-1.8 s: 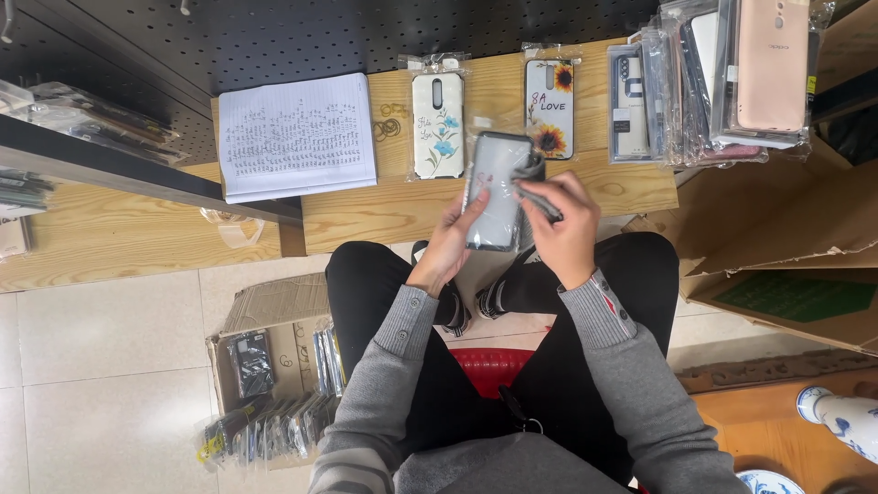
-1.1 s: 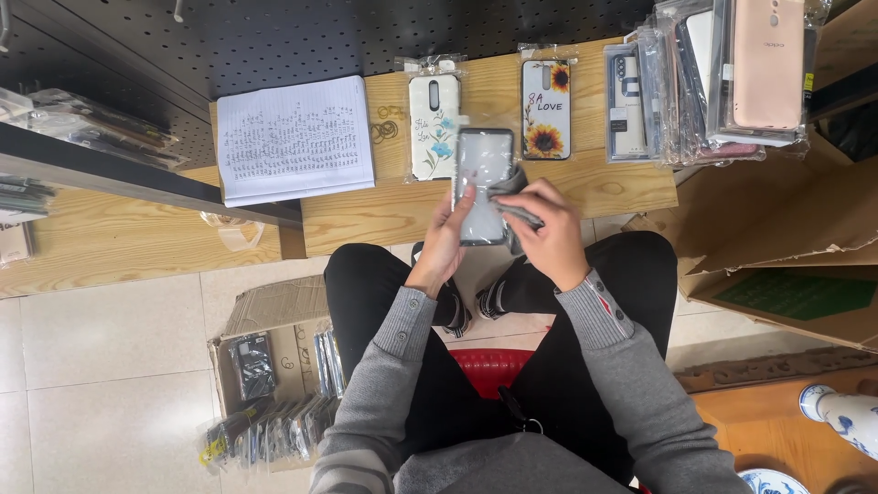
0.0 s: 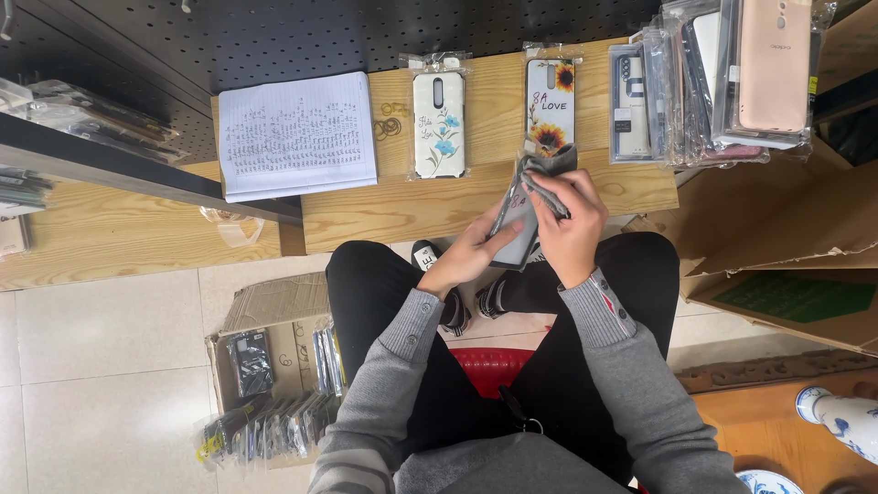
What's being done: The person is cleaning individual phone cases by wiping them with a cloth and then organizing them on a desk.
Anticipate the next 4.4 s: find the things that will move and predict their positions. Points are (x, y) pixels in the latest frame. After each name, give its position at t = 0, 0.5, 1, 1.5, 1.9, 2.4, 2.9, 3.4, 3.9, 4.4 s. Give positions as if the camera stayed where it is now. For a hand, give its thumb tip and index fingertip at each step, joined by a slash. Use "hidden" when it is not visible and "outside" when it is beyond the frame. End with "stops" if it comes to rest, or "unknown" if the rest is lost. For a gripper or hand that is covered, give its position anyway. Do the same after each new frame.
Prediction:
sunflower phone case in plastic sleeve: (517, 220) (482, 184) (499, 195) (502, 195) (497, 193) (491, 189) (503, 201) (477, 185) (497, 192) (487, 185)
gray cleaning cloth: (546, 181) (485, 220) (529, 193) (535, 191) (556, 195) (526, 183) (538, 175) (499, 201) (524, 191) (497, 208)
left hand: (526, 215)/(529, 189) (423, 180)/(479, 171) (456, 186)/(493, 175) (472, 188)/(498, 181) (473, 182)/(507, 180) (460, 186)/(483, 178) (460, 203)/(472, 194) (441, 193)/(447, 184) (467, 193)/(473, 186) (466, 177)/(488, 172)
right hand: (531, 181)/(530, 175) (479, 240)/(465, 234) (515, 201)/(507, 189) (525, 198)/(519, 185) (572, 163)/(568, 160) (517, 194)/(514, 178) (532, 183)/(527, 165) (501, 218)/(482, 210) (513, 193)/(515, 180) (486, 220)/(484, 210)

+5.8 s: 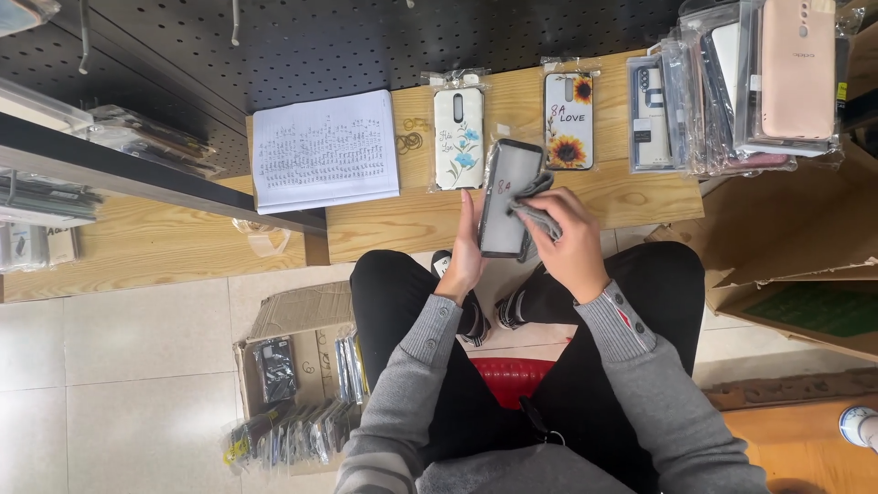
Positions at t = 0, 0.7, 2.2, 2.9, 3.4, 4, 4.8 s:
sunflower phone case in plastic sleeve: (510, 198) (518, 206) (531, 217) (511, 196) (507, 197) (544, 213) (509, 195)
gray cleaning cloth: (534, 206) (556, 190) (573, 200) (538, 206) (523, 216) (574, 196) (557, 201)
left hand: (458, 199)/(486, 188) (486, 196)/(498, 187) (488, 199)/(539, 197) (491, 183)/(503, 174) (473, 180)/(507, 162) (540, 217)/(549, 193) (499, 197)/(492, 178)
right hand: (524, 209)/(521, 203) (543, 194)/(545, 190) (565, 182)/(567, 183) (529, 204)/(530, 201) (514, 218)/(514, 212) (575, 181)/(575, 182) (537, 200)/(544, 201)

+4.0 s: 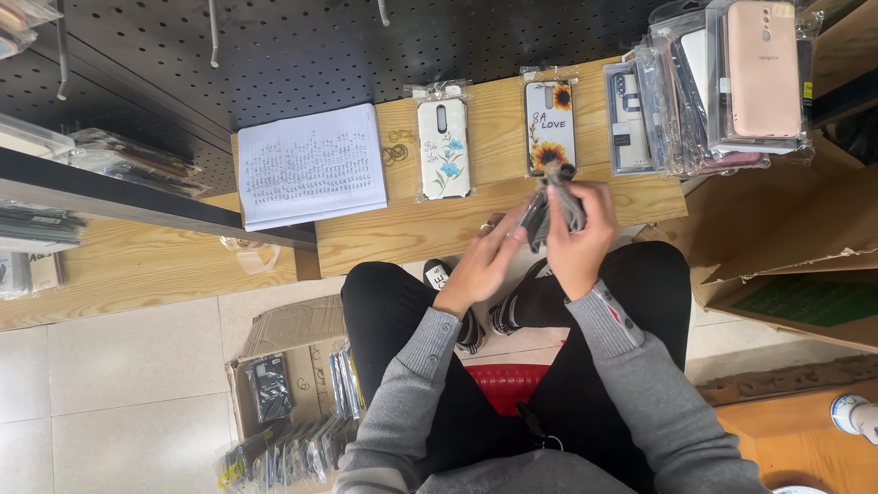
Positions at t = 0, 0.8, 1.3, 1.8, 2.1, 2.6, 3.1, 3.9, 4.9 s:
sunflower phone case in plastic sleeve: (528, 220) (494, 203) (511, 223) (508, 228) (510, 229) (537, 145) (559, 127) (549, 129) (549, 129)
gray cleaning cloth: (557, 202) (541, 207) (549, 208) (523, 211) (560, 205) (532, 233) (531, 232) (523, 236) (542, 200)
blue-flower phone case in plastic sleeve: (443, 148) (443, 148) (443, 148) (443, 148) (443, 148) (443, 148) (443, 148) (436, 144) (484, 215)
left hand: (525, 224)/(533, 200) (484, 205)/(478, 187) (514, 213)/(501, 180) (502, 190)/(515, 191) (498, 208)/(488, 210) (528, 125)/(510, 123) (547, 119)/(522, 101) (451, 155)/(410, 141) (473, 200)/(486, 199)
right hand: (558, 187)/(558, 188) (522, 206)/(528, 208) (531, 200)/(538, 203) (507, 218)/(516, 212) (553, 192)/(561, 192) (527, 220)/(533, 212) (523, 221)/(527, 217) (516, 226)/(520, 218) (548, 197)/(552, 197)

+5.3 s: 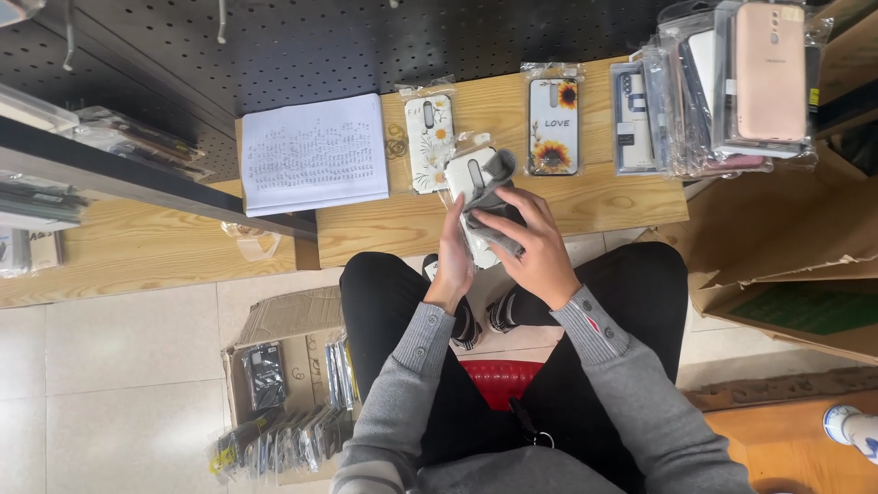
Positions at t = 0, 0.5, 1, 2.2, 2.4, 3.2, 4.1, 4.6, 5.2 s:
gray cleaning cloth: (494, 206) (564, 185) (525, 198) (501, 231) (531, 212) (529, 211) (534, 208) (497, 232) (492, 246)
blue-flower phone case in plastic sleeve: (483, 207) (481, 207) (492, 212) (473, 209) (496, 223) (509, 230) (499, 220) (484, 213) (466, 211)
left hand: (464, 185)/(470, 178) (463, 196)/(494, 189) (511, 204)/(504, 192) (448, 184)/(470, 179) (483, 201)/(499, 195) (510, 200)/(520, 198) (480, 197)/(487, 187) (472, 188)/(484, 181) (445, 186)/(460, 182)
right hand: (492, 231)/(476, 214) (586, 172)/(590, 158) (520, 197)/(532, 166) (497, 230)/(485, 222) (520, 207)/(516, 197) (519, 208)/(516, 196) (525, 203)/(521, 192) (491, 233)/(479, 221) (483, 247)/(475, 239)

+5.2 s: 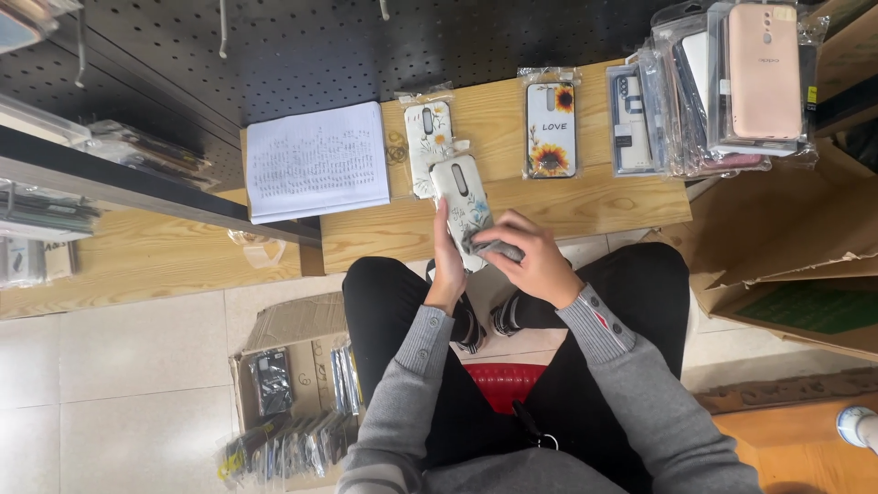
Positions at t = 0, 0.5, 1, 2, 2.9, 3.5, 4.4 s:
gray cleaning cloth: (491, 246) (550, 198) (498, 230) (534, 209) (507, 227) (541, 206) (552, 199)
blue-flower phone case in plastic sleeve: (465, 211) (506, 229) (462, 206) (498, 236) (467, 207) (503, 232) (503, 236)
left hand: (443, 187)/(459, 183) (491, 211)/(491, 212) (438, 178)/(454, 177) (481, 198)/(509, 213) (438, 184)/(461, 184) (497, 203)/(495, 217) (518, 219)/(527, 234)
right hand: (482, 247)/(474, 239) (540, 193)/(539, 182) (494, 231)/(482, 220) (522, 204)/(516, 192) (500, 224)/(491, 215) (530, 198)/(529, 188) (543, 189)/(542, 179)

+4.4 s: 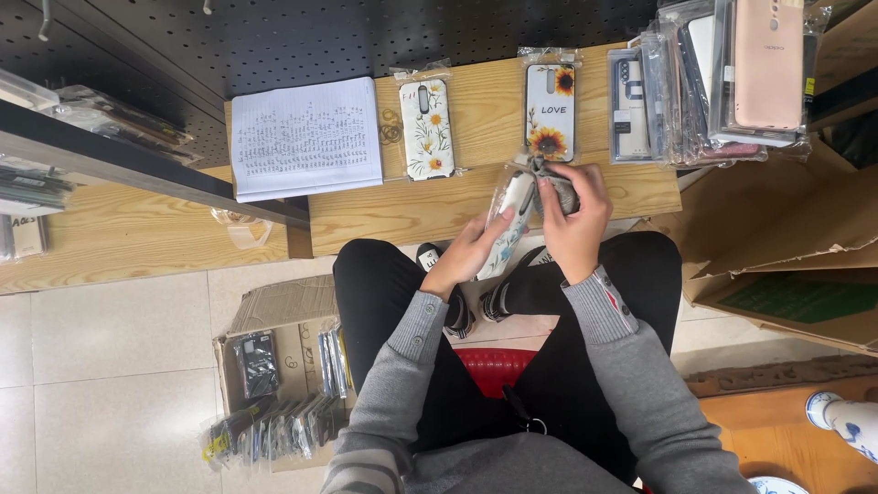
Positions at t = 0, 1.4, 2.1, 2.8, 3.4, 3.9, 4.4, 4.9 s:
gray cleaning cloth: (556, 188) (498, 221) (532, 206) (505, 217) (561, 189) (520, 217) (521, 216) (506, 227)
blue-flower phone case in plastic sleeve: (505, 224) (469, 195) (497, 217) (493, 206) (504, 221) (473, 200) (471, 198) (459, 191)
left hand: (522, 206)/(529, 222) (439, 177)/(487, 177) (505, 196)/(519, 179) (481, 173)/(496, 172) (497, 232)/(508, 208) (454, 202)/(468, 202) (456, 196)/(474, 194) (434, 179)/(477, 170)
right hand: (547, 177)/(547, 167) (495, 220)/(481, 209) (521, 196)/(515, 184) (495, 213)/(488, 203) (551, 175)/(552, 165) (504, 209)/(504, 201) (503, 210)/(501, 201) (494, 229)/(482, 217)

